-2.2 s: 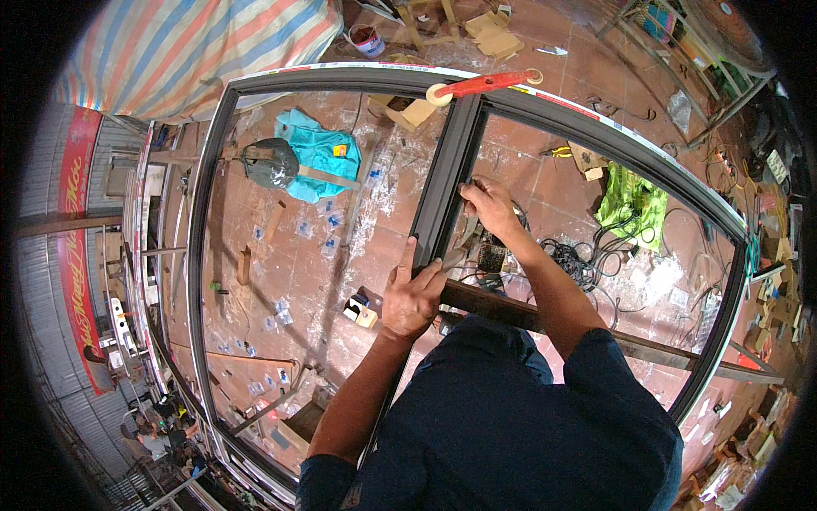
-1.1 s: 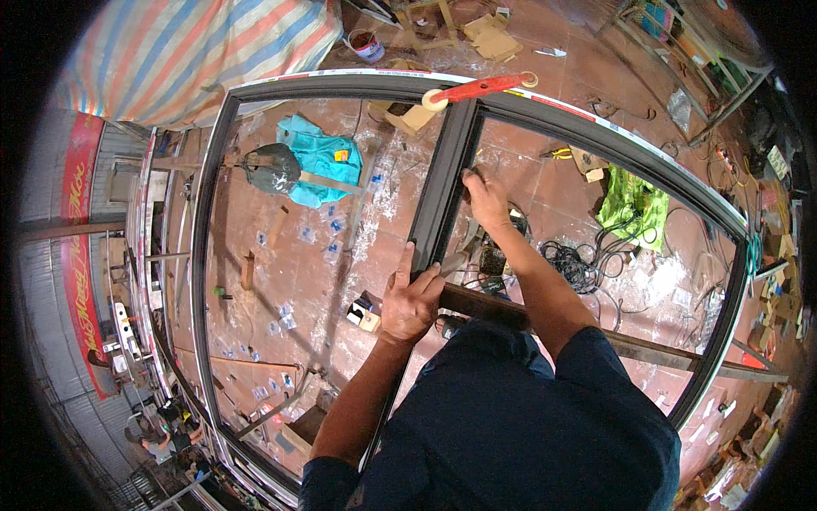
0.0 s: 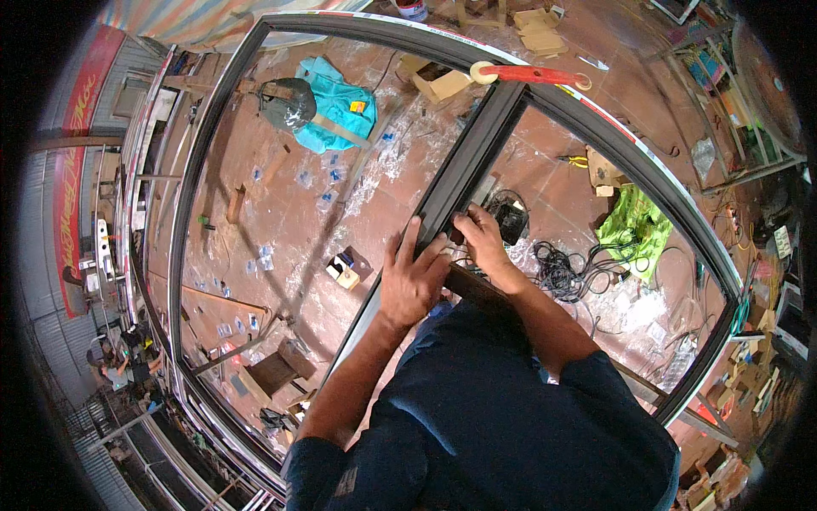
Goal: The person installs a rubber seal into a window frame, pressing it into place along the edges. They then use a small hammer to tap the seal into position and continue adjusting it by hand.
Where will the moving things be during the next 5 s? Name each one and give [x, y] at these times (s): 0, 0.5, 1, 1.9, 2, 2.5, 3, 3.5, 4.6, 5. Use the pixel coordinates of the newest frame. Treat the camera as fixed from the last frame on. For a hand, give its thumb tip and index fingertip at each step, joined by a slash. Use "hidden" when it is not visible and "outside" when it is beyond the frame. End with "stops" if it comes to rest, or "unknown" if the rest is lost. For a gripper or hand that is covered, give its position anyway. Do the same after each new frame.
black rubber seal strip: [449, 230] [444, 244] [446, 241] [433, 245] [434, 244] [432, 252] [434, 248] [435, 246] [426, 266] [434, 256]
left hand: [442, 270]/[445, 258] [450, 322]/[440, 305] [446, 295]/[437, 289] [406, 310]/[393, 299] [403, 306]/[390, 297] [403, 304]/[393, 301] [401, 305]/[391, 302] [402, 304]/[392, 302] stops
right hand: [456, 217]/[451, 222] [499, 146]/[499, 157] [490, 159]/[485, 174] [483, 171]/[484, 173] [489, 161]/[489, 166] [477, 178]/[477, 179] [486, 162]/[487, 168] [518, 111]/[510, 122] [447, 231]/[451, 232] [470, 191]/[474, 194]

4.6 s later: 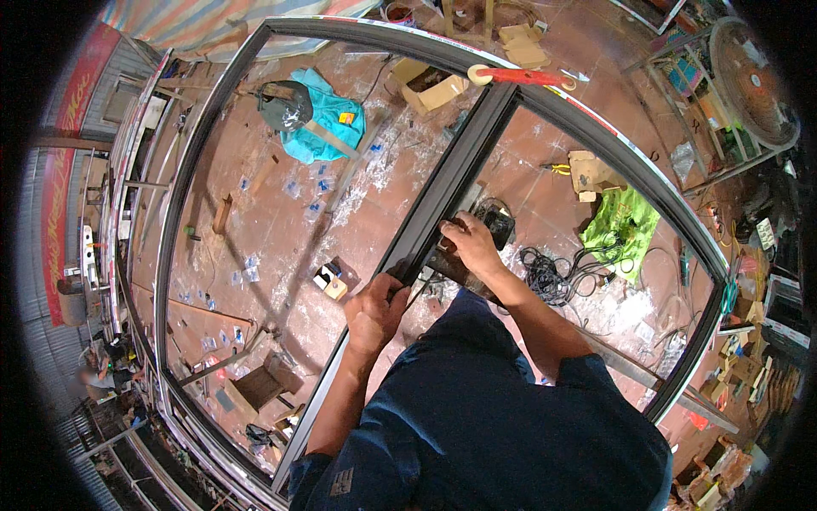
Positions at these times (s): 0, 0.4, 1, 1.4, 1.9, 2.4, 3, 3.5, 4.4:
black rubber seal strip: [424, 258] [432, 248] [432, 247] [431, 248] [431, 246] [431, 254] [402, 313] [396, 330] [396, 325]
left hand: [406, 291]/[396, 288] [408, 293]/[398, 291] [405, 294]/[396, 291] [405, 296]/[397, 294] [404, 296]/[396, 293] [406, 294]/[398, 293] [382, 370]/[372, 360] [371, 368]/[371, 367] [373, 367]/[372, 363]
right hand: [443, 225]/[447, 227] [465, 186]/[468, 191] [479, 162]/[476, 173] [472, 174]/[470, 188] [500, 129]/[493, 138] [486, 157]/[478, 167] [441, 228]/[449, 233] [430, 272]/[431, 278] [427, 266]/[435, 268]

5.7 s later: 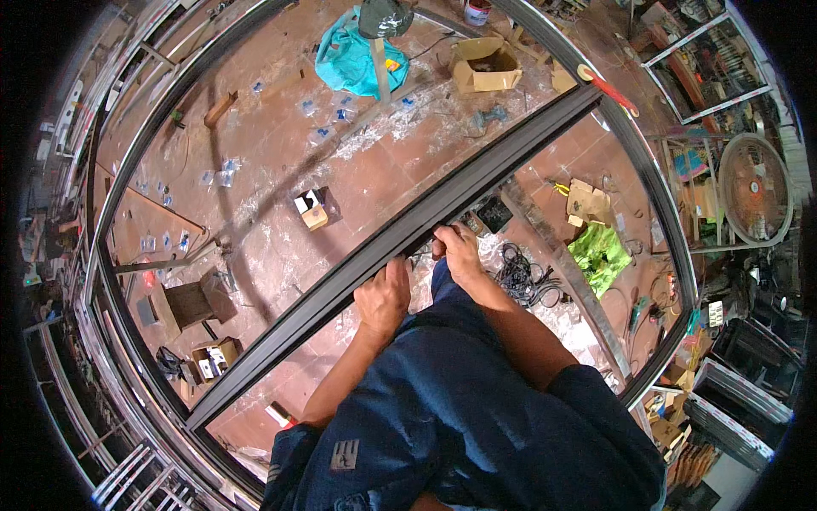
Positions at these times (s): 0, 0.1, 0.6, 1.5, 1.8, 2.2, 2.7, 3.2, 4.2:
black rubber seal strip: [417, 248] [415, 254] [412, 252] [409, 255] [399, 264] [394, 267] [390, 270] [397, 258] [410, 248]
left hand: [401, 268]/[398, 262] [400, 271]/[397, 266] [400, 265]/[397, 260] [403, 271]/[399, 258] [386, 283]/[383, 274] [386, 279]/[385, 272] [392, 288]/[385, 276] [401, 304]/[397, 284] [429, 303]/[421, 273]
right hand: [437, 230]/[434, 238] [435, 236]/[432, 247] [430, 236]/[429, 253] [416, 249]/[413, 258] [410, 251]/[411, 261] [402, 258]/[403, 266] [397, 266]/[398, 273] [405, 250]/[408, 259] [415, 242]/[415, 249]

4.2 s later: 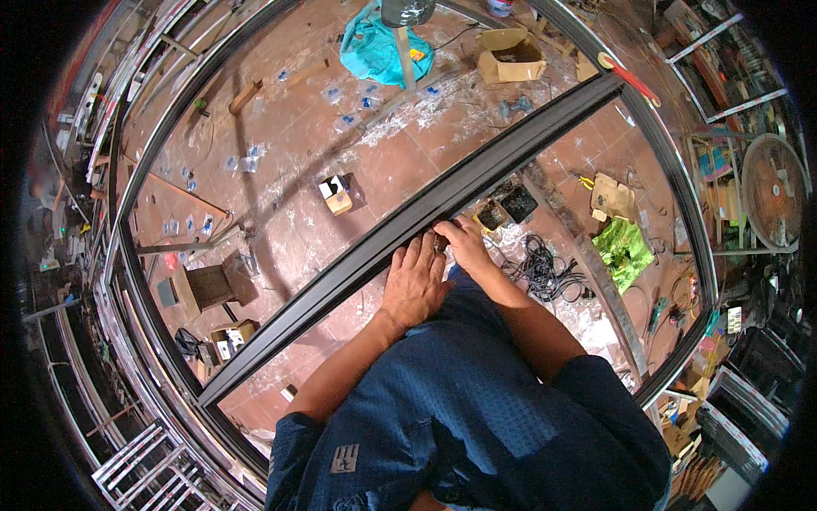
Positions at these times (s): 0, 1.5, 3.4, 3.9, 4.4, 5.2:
black rubber seal strip: [431, 230] [450, 215] [471, 200] [475, 191] stops
left hand: [448, 286]/[442, 255] [462, 267]/[459, 232] [474, 253]/[472, 229] stops
right hand: [437, 224]/[437, 231] [455, 209]/[452, 218] [491, 183]/[483, 192] [500, 170]/[487, 181] [509, 162]/[494, 173] [521, 154]/[497, 157]

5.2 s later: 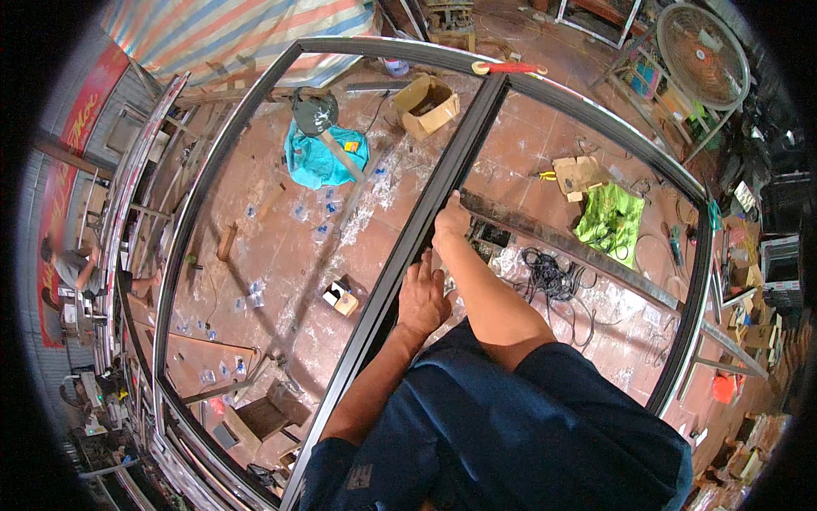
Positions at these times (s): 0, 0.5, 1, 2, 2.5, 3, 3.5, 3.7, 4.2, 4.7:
black rubber seal strip: [429, 241] [430, 239] [429, 245] [405, 298] [413, 283] [417, 270] [418, 264] [416, 266] [414, 263] [414, 286]
left hand: [451, 292]/[438, 274] [452, 290]/[434, 266] [451, 290]/[433, 265] [431, 340]/[413, 309] [441, 340]/[416, 312] [440, 326]/[424, 295] [436, 315]/[426, 288] [436, 316]/[425, 291] [436, 315]/[426, 283] [426, 235]/[416, 222]
right hand: [456, 191]/[442, 204] [461, 185]/[437, 202] [459, 186]/[438, 204] [409, 291]/[408, 295] [432, 245]/[432, 252] [441, 220]/[436, 230] [450, 199]/[433, 226] [452, 190]/[429, 221] [457, 184]/[433, 210] [413, 264]/[407, 266]

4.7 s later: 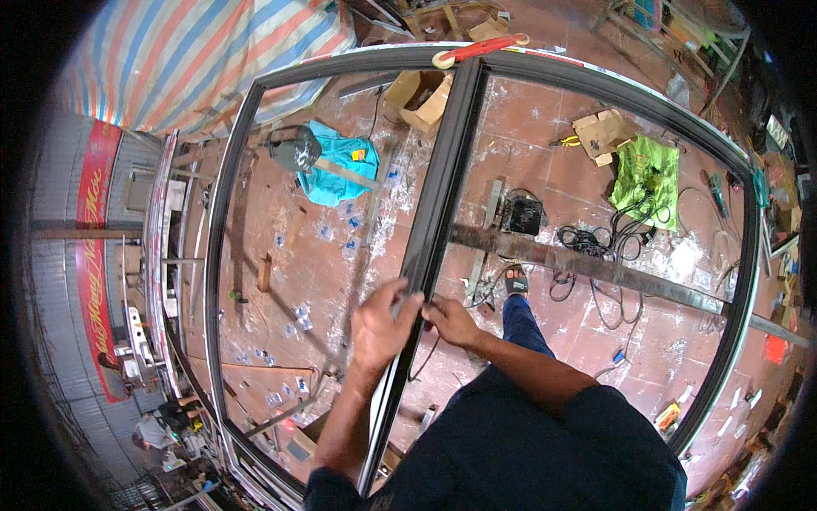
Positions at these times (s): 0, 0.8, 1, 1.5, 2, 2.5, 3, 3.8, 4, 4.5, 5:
red seal roller with cream wheels: [481, 49] [429, 70] [410, 79] [390, 307] [393, 347] [393, 358] [396, 355] [410, 318] [407, 309] [404, 344] [404, 352]
black rubber seal strip: [428, 330] [431, 341] [435, 332] [427, 356] [416, 360] [417, 365] [421, 363] stops
left hand: [418, 297]/[405, 283] [463, 49]/[449, 47] [420, 81]/[423, 82] [367, 300]/[385, 299] [370, 351]/[385, 355] [374, 365]/[386, 368] [388, 353]/[392, 362] [398, 313]/[401, 328] [398, 306]/[400, 323] [395, 356]/[401, 356] [400, 359]/[404, 362]
right hand: [421, 310]/[419, 308] [410, 334]/[414, 329] [412, 326]/[414, 321] [413, 333]/[419, 340] [405, 349]/[414, 350] [403, 362]/[410, 364] [402, 366]/[410, 366] stops

